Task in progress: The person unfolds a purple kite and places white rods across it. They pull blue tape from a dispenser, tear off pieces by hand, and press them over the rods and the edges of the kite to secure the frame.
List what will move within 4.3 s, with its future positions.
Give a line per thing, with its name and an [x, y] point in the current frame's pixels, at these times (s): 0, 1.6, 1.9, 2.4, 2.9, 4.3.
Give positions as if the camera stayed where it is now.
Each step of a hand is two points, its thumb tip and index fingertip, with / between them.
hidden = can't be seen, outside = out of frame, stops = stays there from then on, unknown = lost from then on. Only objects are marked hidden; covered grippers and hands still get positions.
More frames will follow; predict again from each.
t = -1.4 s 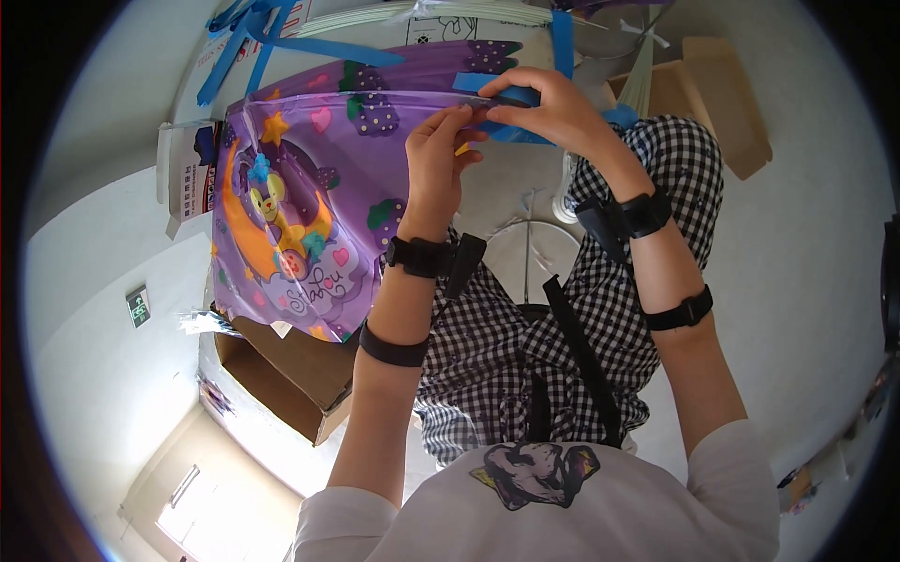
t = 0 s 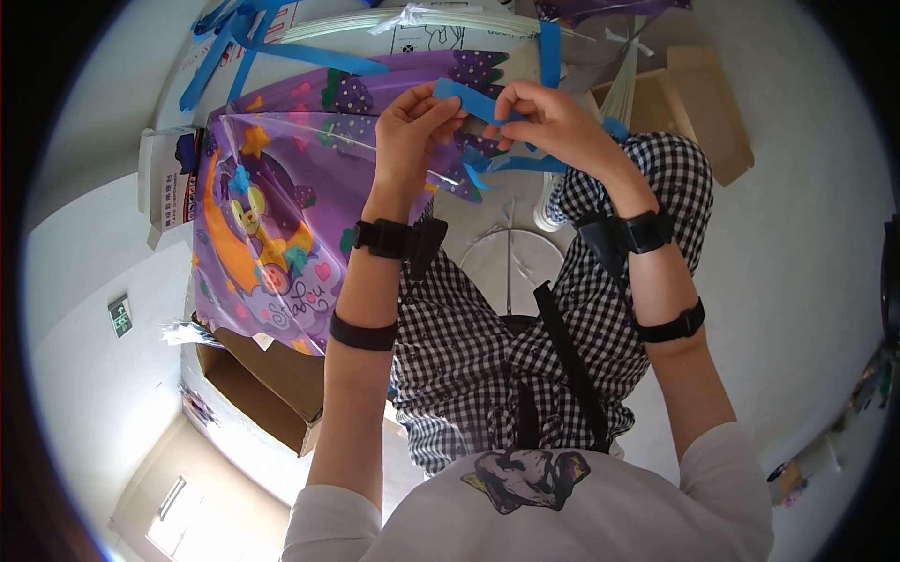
long blue ribbon: [471, 101] [480, 96] [488, 92] [486, 91] [506, 91] [499, 126]
left hand: [448, 99]/[447, 85] [450, 97]/[445, 80] [475, 115]/[476, 105] [490, 123]/[486, 116] [487, 127]/[481, 119] [444, 112]/[457, 107]
right hand: [500, 127]/[497, 116] [489, 102]/[487, 103] [499, 86]/[490, 91] [504, 81]/[489, 81] [525, 67]/[498, 67] [505, 84]/[480, 94]

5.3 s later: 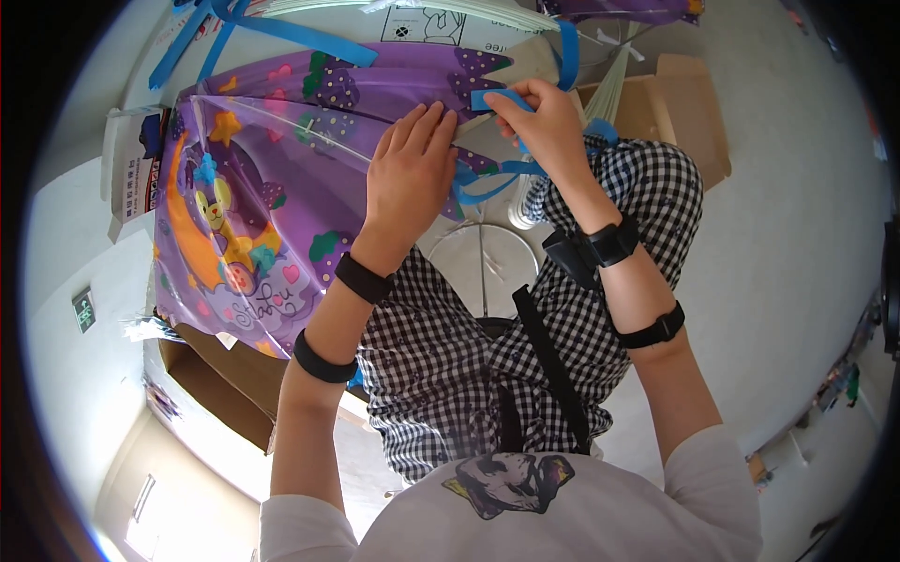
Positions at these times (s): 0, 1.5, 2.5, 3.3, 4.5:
long blue ribbon: [495, 100] [480, 101] stops
left hand: [447, 148]/[452, 114] [445, 95]/[445, 84] [459, 96]/[449, 89] [451, 91]/[441, 83] [452, 93]/[446, 86]
right hand: [495, 97]/[502, 101] [487, 99]/[497, 111] [478, 103]/[492, 118] stops

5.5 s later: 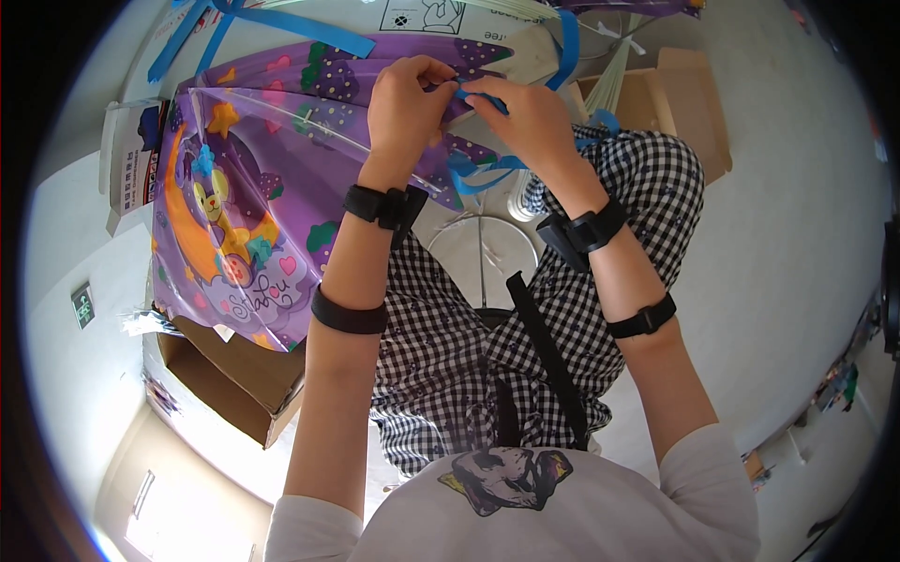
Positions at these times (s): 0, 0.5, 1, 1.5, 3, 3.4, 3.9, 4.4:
purple cartoon kite: [281, 183] [286, 163] stops
piece of clear tape: hidden hidden hidden hidden outside outside [429, 86] [446, 82]
left hand: [450, 87]/[445, 78] [421, 58]/[423, 46] outside outside outside outside [433, 91]/[430, 73] [441, 85]/[437, 84]

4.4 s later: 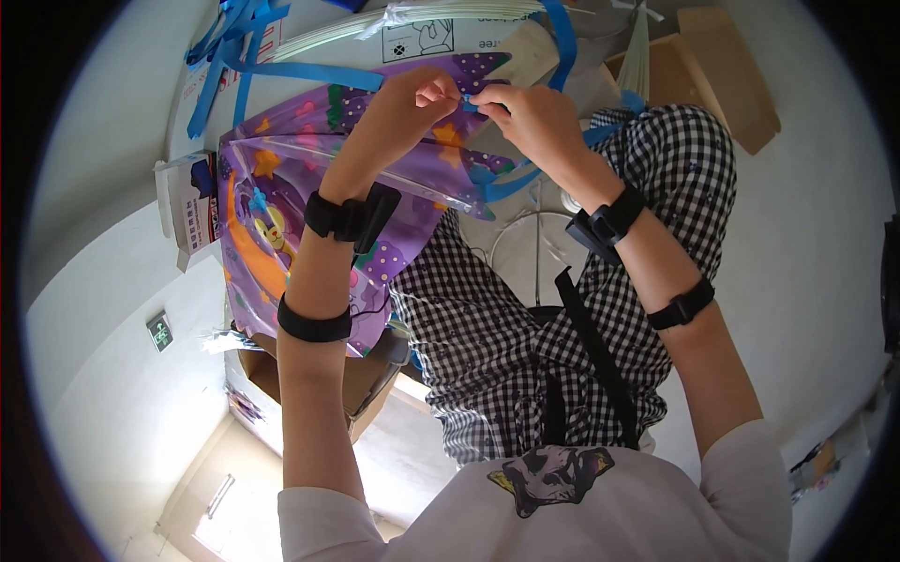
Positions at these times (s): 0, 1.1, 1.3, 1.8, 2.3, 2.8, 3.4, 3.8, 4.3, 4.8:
purple cartoon kite: [330, 201] [330, 201] [330, 201] [330, 201] [330, 201] [330, 201] [330, 201] [330, 201] [330, 201] [310, 222]
left hand: [454, 102]/[450, 101] [452, 90]/[456, 71] [456, 90]/[457, 70] [470, 86]/[462, 65] [457, 80]/[447, 63] [449, 92]/[451, 71] [447, 101]/[416, 80] [458, 96]/[419, 87] [453, 102]/[426, 84] [451, 99]/[456, 57]
right hand: [484, 106]/[479, 100] [482, 107]/[479, 101] [483, 107]/[479, 101] [483, 106]/[479, 101] [485, 106]/[483, 97] [487, 121]/[474, 91] [493, 116]/[478, 104] [494, 120]/[480, 102] [502, 122]/[485, 97] [504, 127]/[499, 96]

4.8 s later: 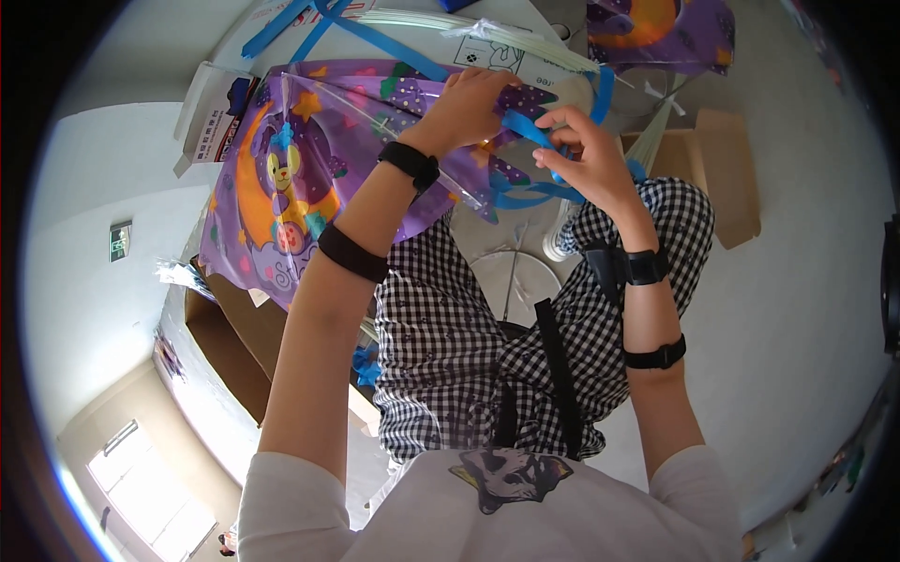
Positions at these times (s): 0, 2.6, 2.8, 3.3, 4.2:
purple cartoon kite: [345, 162] [342, 180] stops
long blue ribbon: [526, 129] [503, 146] [500, 136] [483, 141] [493, 124]
left hand: [498, 116]/[518, 83] [460, 126]/[496, 143] [484, 135]/[498, 130] [460, 120]/[476, 104] [490, 128]/[500, 88]
right hand: [539, 151]/[544, 125] [496, 171]/[523, 192] [492, 191]/[524, 202] [513, 162]/[536, 140] [522, 149]/[525, 132]

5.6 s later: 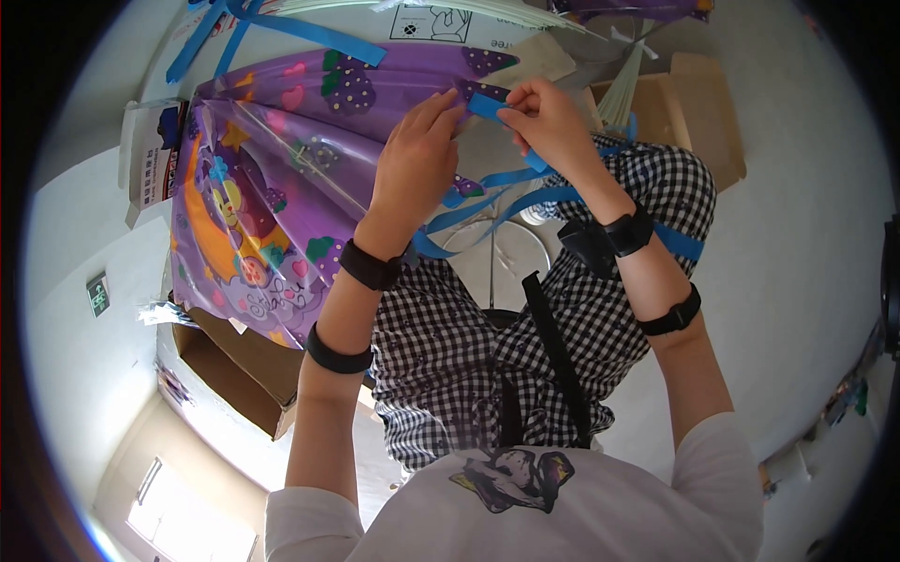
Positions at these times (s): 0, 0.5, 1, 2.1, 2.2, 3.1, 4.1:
long blue ribbon: [489, 108] [486, 70] [467, 83] [479, 106] stops
right hand: [500, 109]/[508, 104] [500, 77]/[507, 71] [485, 85]/[494, 77] [490, 109]/[502, 103] [489, 110]/[503, 104] [492, 108]/[489, 100] [505, 110]/[489, 102]

